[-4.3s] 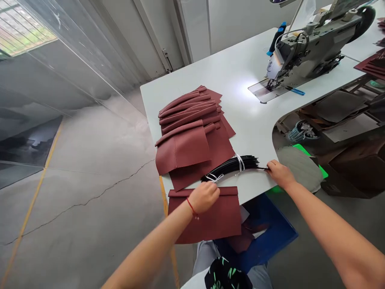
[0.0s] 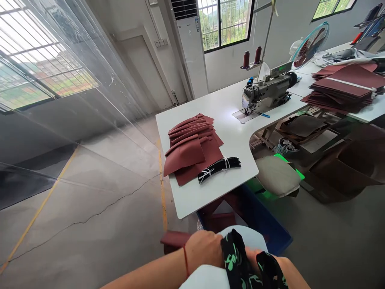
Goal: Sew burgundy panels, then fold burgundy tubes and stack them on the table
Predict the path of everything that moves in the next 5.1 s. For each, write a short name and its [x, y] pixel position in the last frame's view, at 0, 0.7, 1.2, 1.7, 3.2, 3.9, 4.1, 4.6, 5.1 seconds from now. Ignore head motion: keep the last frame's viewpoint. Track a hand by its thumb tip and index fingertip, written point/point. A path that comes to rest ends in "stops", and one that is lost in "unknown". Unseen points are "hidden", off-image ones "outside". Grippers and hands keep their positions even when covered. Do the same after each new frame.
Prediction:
burgundy panel with tube hem: [226, 245] [225, 249] [233, 242] [221, 236] [199, 155] [201, 153] [201, 153] hidden hidden
bunch of burgundy panels: [221, 217] [221, 217] [221, 217] [221, 217] [221, 217] [221, 217] [221, 217] [232, 226] [231, 221]
left hand: [224, 254]/[218, 255] [218, 258]/[216, 259] [176, 232]/[162, 227] [192, 237]/[197, 236] [195, 149]/[196, 140] [230, 220]/[232, 216] [228, 218]/[227, 215] [223, 219]/[223, 216] [223, 218]/[222, 216]
right hand: [251, 263]/[252, 270] [254, 276]/[267, 286] [289, 245]/[295, 259] [252, 240]/[255, 248] [241, 174]/[244, 172] [283, 252]/[283, 255] [264, 255]/[266, 257] [245, 241]/[246, 239] [244, 243]/[245, 243]

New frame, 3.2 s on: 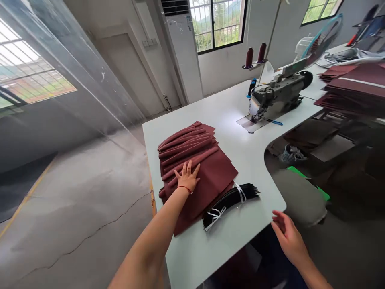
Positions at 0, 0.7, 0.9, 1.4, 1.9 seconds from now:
bunch of burgundy panels: outside outside outside [244, 263] [243, 258]
left hand: [197, 176]/[197, 164] [256, 288]/[256, 278] [243, 263]/[241, 258] [232, 254]/[232, 249] [234, 256]/[231, 252]
right hand: [273, 222]/[274, 214] outside outside [262, 283]/[263, 279] outside/[264, 288]

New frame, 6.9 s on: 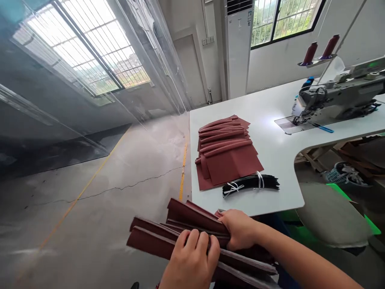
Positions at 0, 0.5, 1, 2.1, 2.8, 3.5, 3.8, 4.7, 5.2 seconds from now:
bunch of burgundy panels: [202, 245] [204, 214] [203, 219] [203, 205] [202, 202] stops
burgundy panel with tube hem: hidden hidden hidden [196, 209] [198, 202] [197, 205] [194, 203] [182, 198] [174, 198]
black plastic strip: hidden hidden hidden hidden [273, 198] [281, 202] [327, 245] [224, 221] [225, 237]
left hand: [213, 252]/[217, 243] [208, 200]/[215, 196] [205, 206]/[210, 204] [205, 197]/[213, 193] [206, 191]/[210, 192] [206, 194]/[209, 196] [206, 194]/[212, 190] [191, 188]/[200, 187] [188, 204]/[191, 199]
right hand: [227, 247]/[223, 237] [212, 197]/[214, 193] [209, 203]/[210, 198] [271, 188]/[277, 182] [284, 205]/[289, 203] [305, 223]/[312, 222] [345, 284]/outside [241, 264]/[240, 254] [241, 273]/[243, 266]

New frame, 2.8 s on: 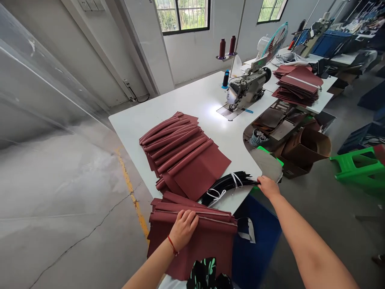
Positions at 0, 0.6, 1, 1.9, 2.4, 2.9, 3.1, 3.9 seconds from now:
burgundy panel with tube hem: [191, 242] [193, 248] [189, 249] [177, 270] [162, 281] outside outside [203, 264]
black plastic strip: [247, 182] [253, 182] [292, 198] [235, 243] [245, 261] hidden hidden hidden
left hand: [194, 221]/[198, 217] [197, 225]/[200, 224] [197, 225]/[200, 215] [186, 245]/[193, 230] [190, 271]/[189, 256] outside outside [217, 234]/[209, 231]
right hand: [256, 183]/[257, 180] [273, 189]/[275, 185] [311, 217]/[309, 223] [277, 278]/[265, 264] [282, 287]/[275, 274] outside outside [245, 238]/[243, 231]

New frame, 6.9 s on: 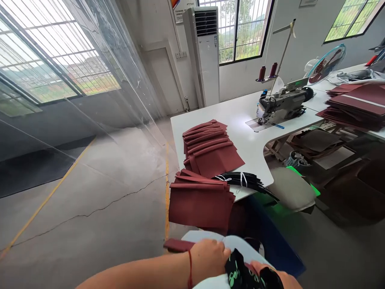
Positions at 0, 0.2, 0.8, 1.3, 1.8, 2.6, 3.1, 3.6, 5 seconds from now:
burgundy panel with tube hem: [220, 250] [223, 252] [233, 257] [251, 248] [236, 247] [243, 263] [229, 196] [217, 158] [222, 154]

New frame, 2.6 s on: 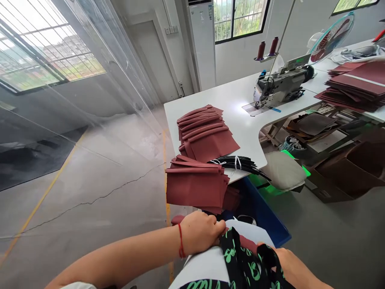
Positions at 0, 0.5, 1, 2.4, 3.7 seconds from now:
burgundy panel with tube hem: [232, 234] [220, 177] [211, 143] [216, 140] [216, 140]
burgundy panel with tube hem: [195, 189] [195, 189] [195, 189] [195, 180] [194, 185]
black plastic strip: hidden hidden hidden [236, 161] [235, 192]
left hand: [223, 243]/[220, 232] [207, 164]/[204, 160] [211, 150]/[213, 139] [205, 167]/[206, 161] [201, 173]/[202, 174]
right hand: [263, 260]/[256, 256] [264, 191]/[267, 177] [214, 183]/[211, 172] [244, 165]/[246, 165] [258, 215]/[253, 204]

